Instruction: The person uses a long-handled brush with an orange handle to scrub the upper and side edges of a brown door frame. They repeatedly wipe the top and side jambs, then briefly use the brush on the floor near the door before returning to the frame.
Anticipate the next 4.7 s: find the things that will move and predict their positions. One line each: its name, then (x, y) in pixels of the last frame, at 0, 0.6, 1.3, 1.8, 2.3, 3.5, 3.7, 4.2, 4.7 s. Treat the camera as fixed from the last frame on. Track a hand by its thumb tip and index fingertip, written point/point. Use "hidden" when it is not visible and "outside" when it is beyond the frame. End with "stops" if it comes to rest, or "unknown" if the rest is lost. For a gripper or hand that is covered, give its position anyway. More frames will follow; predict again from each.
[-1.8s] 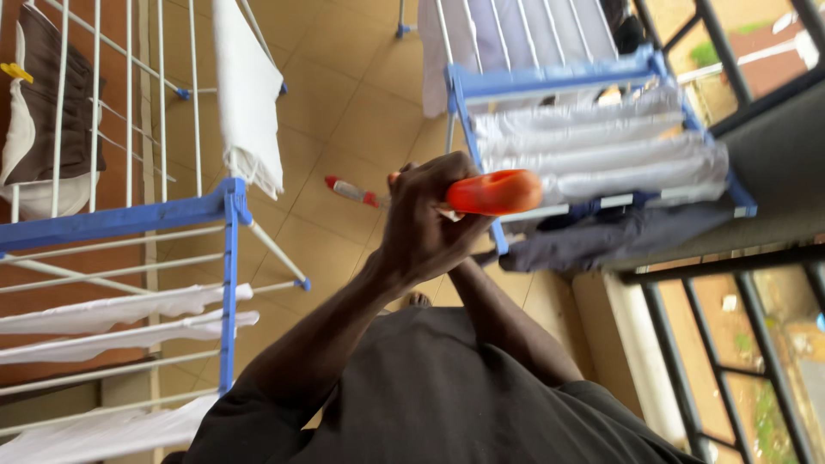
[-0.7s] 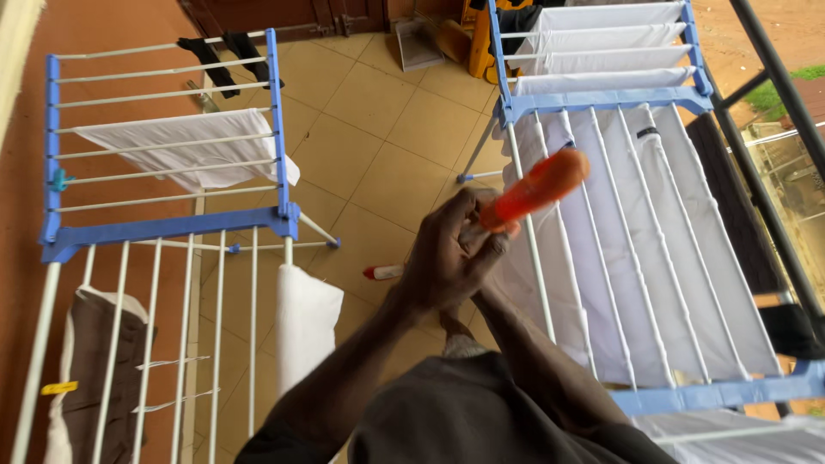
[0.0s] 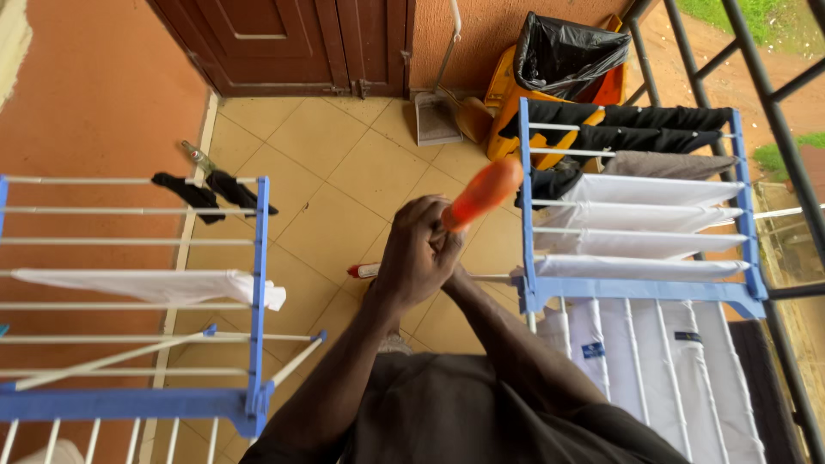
orange-handled broom: (441, 229) (380, 13) outside outside outside outside stops
left hand: (465, 227)/(455, 210) (390, 9)/outside outside outside outside outside outside outside outside
right hand: (422, 226)/(421, 227) (377, 76)/(385, 81) outside outside outside outside outside outside outside

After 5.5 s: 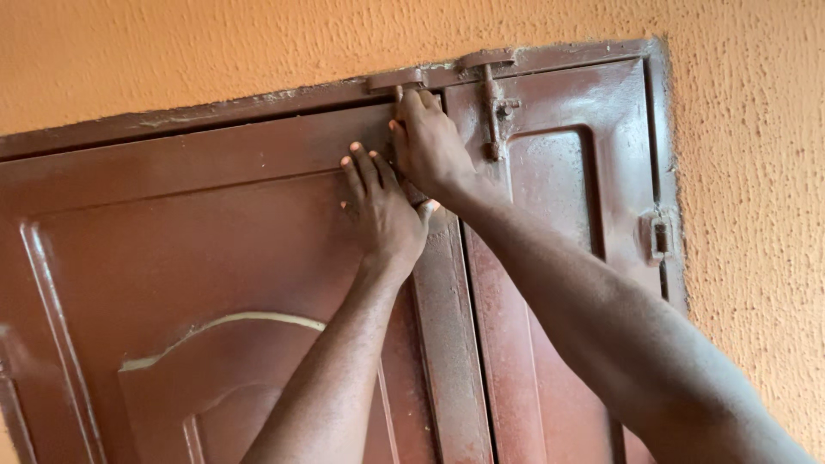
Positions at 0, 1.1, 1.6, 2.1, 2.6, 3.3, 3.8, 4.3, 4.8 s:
wide brown panelled door: (232, 309) (232, 309) (232, 309) outside outside outside outside outside outside
left hand: (440, 204)/(373, 154) (464, 370)/(436, 343) outside outside outside outside outside unknown

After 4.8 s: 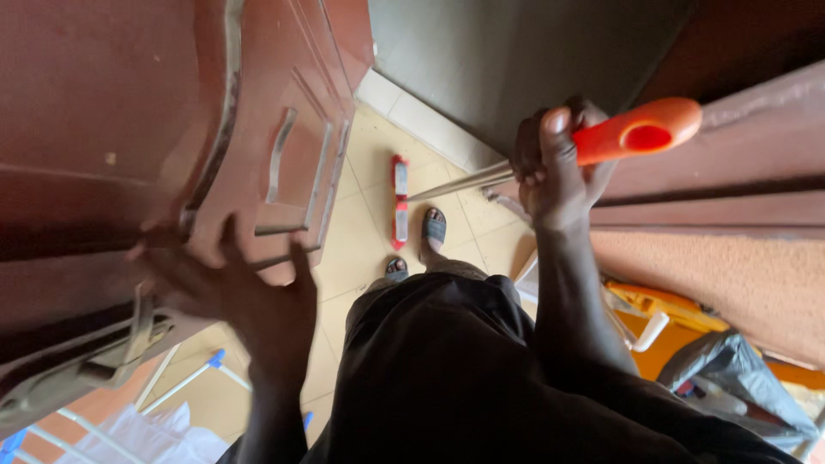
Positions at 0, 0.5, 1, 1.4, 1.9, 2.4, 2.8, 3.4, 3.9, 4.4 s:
orange-handled broom: (496, 173) (478, 43) (490, 14) (456, 48) (495, 121) (535, 156) (535, 181) (494, 194) (541, 245) (578, 279)
wide brown panelled door: (168, 155) outside stops
left hand: (304, 233)/(247, 215) (429, 105)/(423, 103) (444, 113)/(443, 117) (447, 132)/(451, 133) (456, 176)/(455, 179) (469, 188)/(472, 192) (473, 205)/(480, 211) (474, 220)/(471, 218) (474, 232)/(475, 229) (494, 248)/(489, 244)
right hand: (559, 110)/(559, 137) outside/(535, 7) outside (557, 0)/(540, 43) (616, 124)/(586, 148) (663, 193)/(625, 220) (675, 278)/(616, 286) (570, 296)/(537, 299) (634, 325)/(585, 331) (649, 347)/(604, 358)

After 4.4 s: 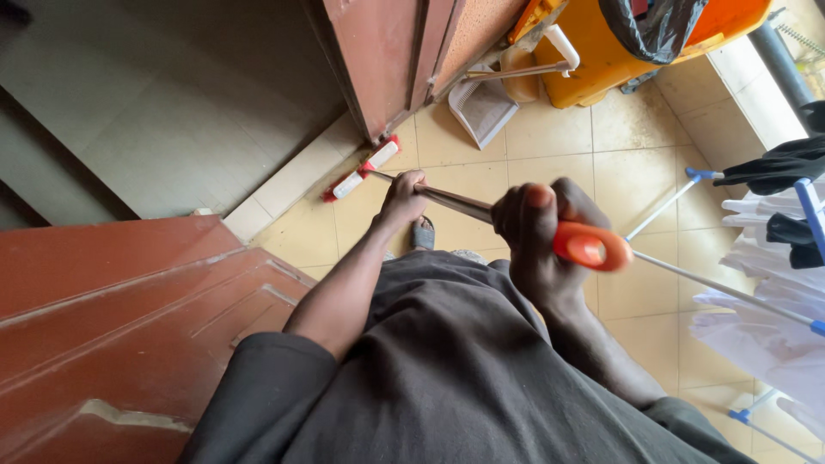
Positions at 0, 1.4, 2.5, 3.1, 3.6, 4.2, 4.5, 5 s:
orange-handled broom: (458, 204) (330, 90) (354, 52) outside outside outside outside outside
left hand: (427, 186)/(421, 191) (363, 74)/(360, 46) (380, 46)/(371, 62) (403, 4)/outside outside outside outside outside
right hand: (540, 193)/(540, 222) (277, 7)/(300, 5) outside outside outside outside outside outside

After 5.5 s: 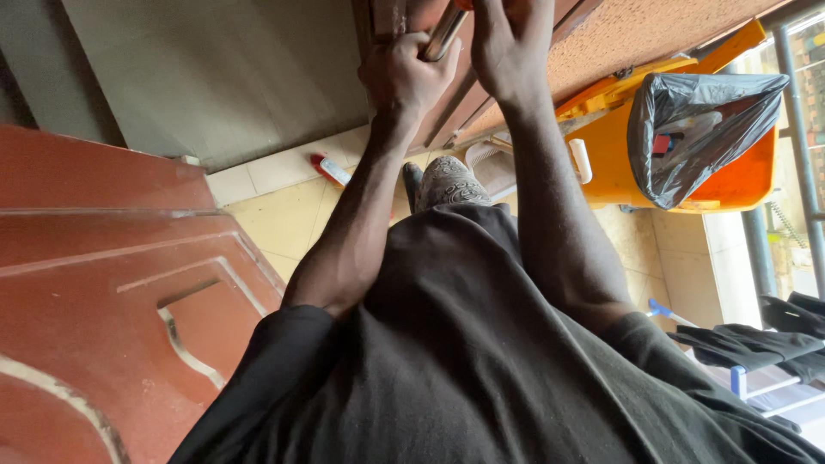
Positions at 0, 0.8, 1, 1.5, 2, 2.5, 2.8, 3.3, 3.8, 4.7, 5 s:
orange-handled broom: (438, 41) (441, 43) (440, 45) (442, 42) (447, 83) (438, 77) (436, 68) (440, 64) (433, 65) (537, 9) (461, 144)
left hand: (456, 38)/(436, 53) (453, 37)/(438, 54) (453, 52)/(437, 64) (452, 32)/(436, 51) (460, 90)/(443, 95) (460, 70)/(443, 71) (457, 65)/(437, 71) (459, 61)/(442, 67) (441, 67)/(428, 69) outside outside
right hand: outside outside outside outside (464, 10)/outside outside outside outside outside outside outside

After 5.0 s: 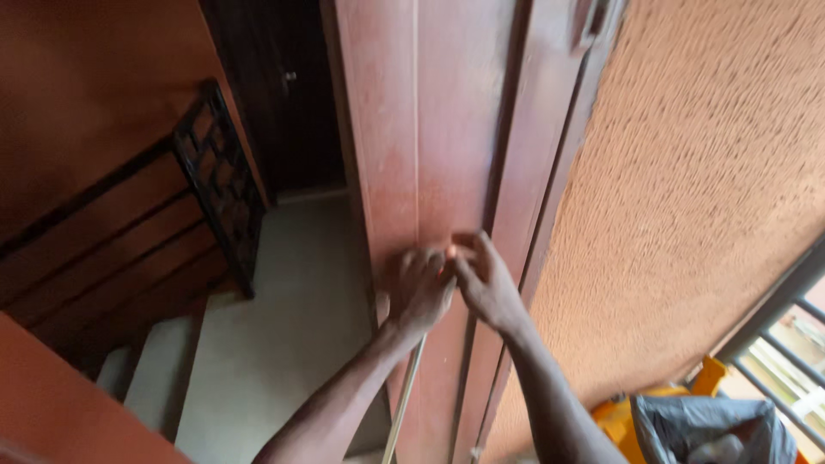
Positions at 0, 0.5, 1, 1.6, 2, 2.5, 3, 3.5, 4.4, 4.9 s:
orange-handled broom: (407, 387) (452, 361) (459, 399) (460, 392) (483, 379) (487, 374) (513, 343) stops
left hand: (456, 272)/(455, 256) (459, 251)/(450, 240) (457, 243)/(452, 241) (463, 249)/(455, 249) (478, 258)/(478, 253) (486, 252)/(484, 250) (466, 152)/(459, 136) outside outside (481, 102)/(460, 46)
right hand: (450, 256)/(452, 243) (446, 246)/(447, 220) (465, 263)/(468, 231) (448, 284)/(445, 265) (465, 276)/(472, 266) (478, 264)/(487, 264) (498, 125)/(509, 118) outside outside outside

